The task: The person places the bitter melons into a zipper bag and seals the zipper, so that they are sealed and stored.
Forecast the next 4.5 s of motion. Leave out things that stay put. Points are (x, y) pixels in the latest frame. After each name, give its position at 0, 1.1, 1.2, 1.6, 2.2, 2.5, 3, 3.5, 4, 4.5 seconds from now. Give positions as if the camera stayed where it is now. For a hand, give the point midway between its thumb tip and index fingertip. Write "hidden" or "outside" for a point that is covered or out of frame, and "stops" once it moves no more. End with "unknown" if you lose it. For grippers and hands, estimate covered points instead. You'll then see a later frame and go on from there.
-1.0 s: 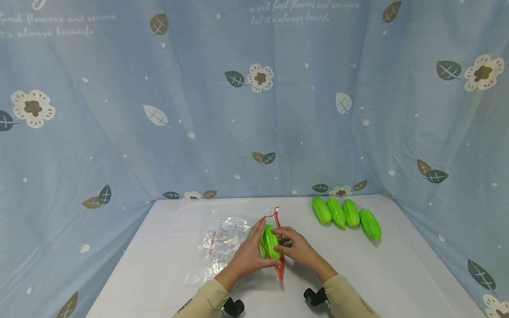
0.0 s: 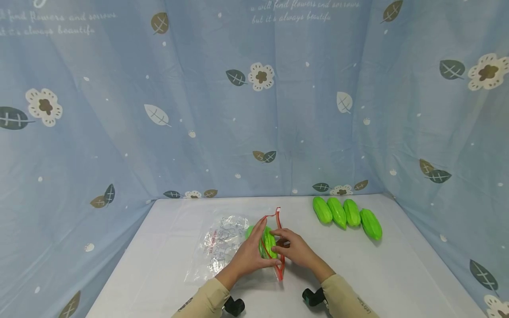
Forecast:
green bitter melon: (322, 210) (322, 210) (322, 210) (322, 210) (322, 210) (322, 210) (322, 210) (321, 209) (320, 211) (318, 222)
right hand: (268, 243) (276, 240) (278, 240) (290, 237) (309, 227) (318, 221) (321, 212) (319, 210) (319, 214) (316, 225)

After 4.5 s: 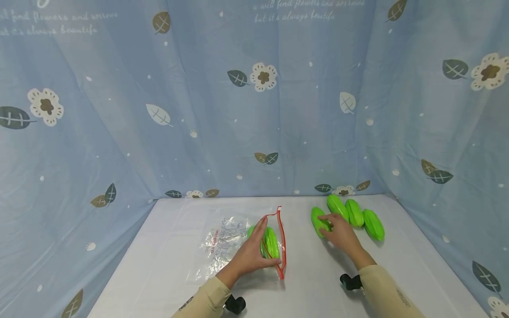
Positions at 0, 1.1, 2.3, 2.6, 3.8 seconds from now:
green bitter melon: (321, 223) (315, 241) (312, 244) (311, 243) (295, 244)
right hand: (318, 226) (312, 241) (308, 245) (308, 244) (293, 248)

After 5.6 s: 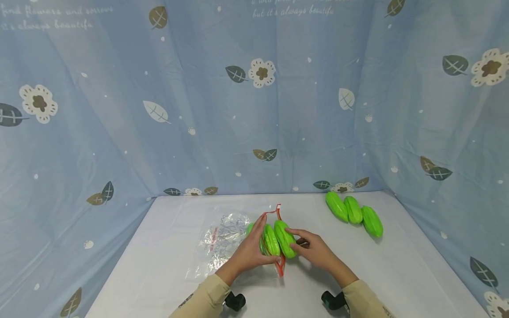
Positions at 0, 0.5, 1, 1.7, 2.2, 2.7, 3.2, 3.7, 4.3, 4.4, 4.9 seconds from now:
green bitter melon: (253, 238) (252, 238) (249, 238) (242, 237) (239, 237) stops
green bitter melon: (271, 240) (270, 240) (267, 242) (258, 239) (254, 237) stops
green bitter melon: (285, 239) (284, 239) (281, 239) (274, 238) (272, 239) stops
right hand: (285, 240) (284, 239) (280, 239) (273, 240) (271, 240) (268, 240) (268, 240) (270, 240) (275, 240) (277, 240) (286, 240)

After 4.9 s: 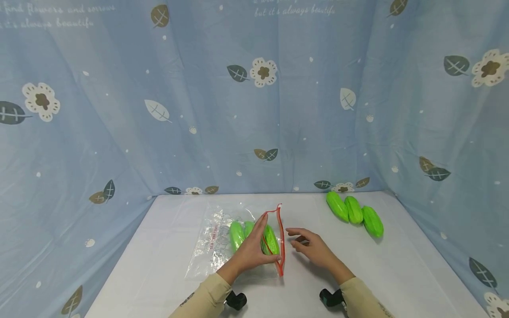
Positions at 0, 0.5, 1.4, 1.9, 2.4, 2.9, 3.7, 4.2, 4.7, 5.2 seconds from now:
green bitter melon: (337, 206) (337, 206) (337, 206) (337, 206) (337, 204) (336, 205) (330, 220) (325, 233) (324, 238) (324, 237)
right hand: (286, 239) (299, 236) (321, 219) (331, 208) (336, 205) (335, 208) (328, 225) (323, 239) stops

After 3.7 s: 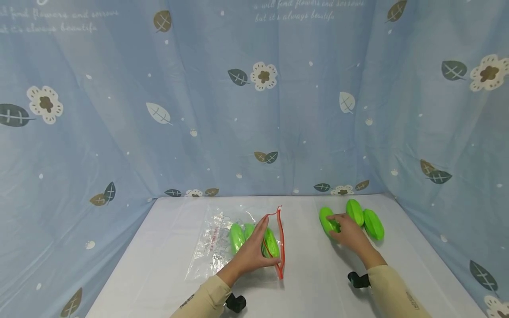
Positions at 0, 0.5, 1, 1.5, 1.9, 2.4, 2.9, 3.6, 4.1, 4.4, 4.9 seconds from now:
green bitter melon: (329, 223) (324, 235) (324, 240) (324, 240) (316, 242) (311, 246) (310, 246) (310, 245) (304, 244) (300, 244) (293, 244)
right hand: (328, 228) (322, 242) (319, 242) (319, 241) (312, 244) (306, 247) (306, 246) (305, 245) (299, 246) (296, 248) (289, 248)

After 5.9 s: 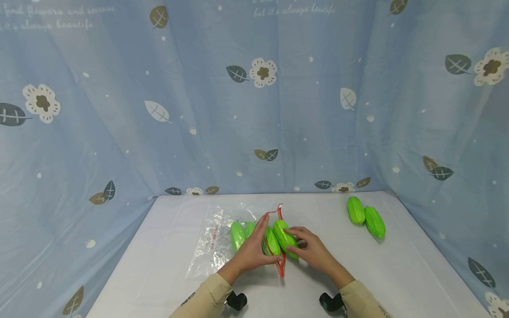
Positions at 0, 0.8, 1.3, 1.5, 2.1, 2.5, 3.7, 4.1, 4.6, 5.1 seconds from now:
green bitter melon: (238, 237) (236, 238) (234, 241) (232, 242) (226, 243) (222, 241) stops
green bitter melon: (252, 236) (250, 237) (247, 237) (244, 237) (240, 239) (237, 239) stops
green bitter melon: (272, 241) (270, 242) (268, 242) (265, 242) (256, 240) (253, 240) stops
green bitter melon: (285, 239) (283, 240) (281, 241) (279, 241) (275, 241) stops
right hand: (283, 240) (283, 238) (281, 239) (279, 239) (273, 242) (270, 243) (273, 244) (279, 243) (286, 242) (296, 240)

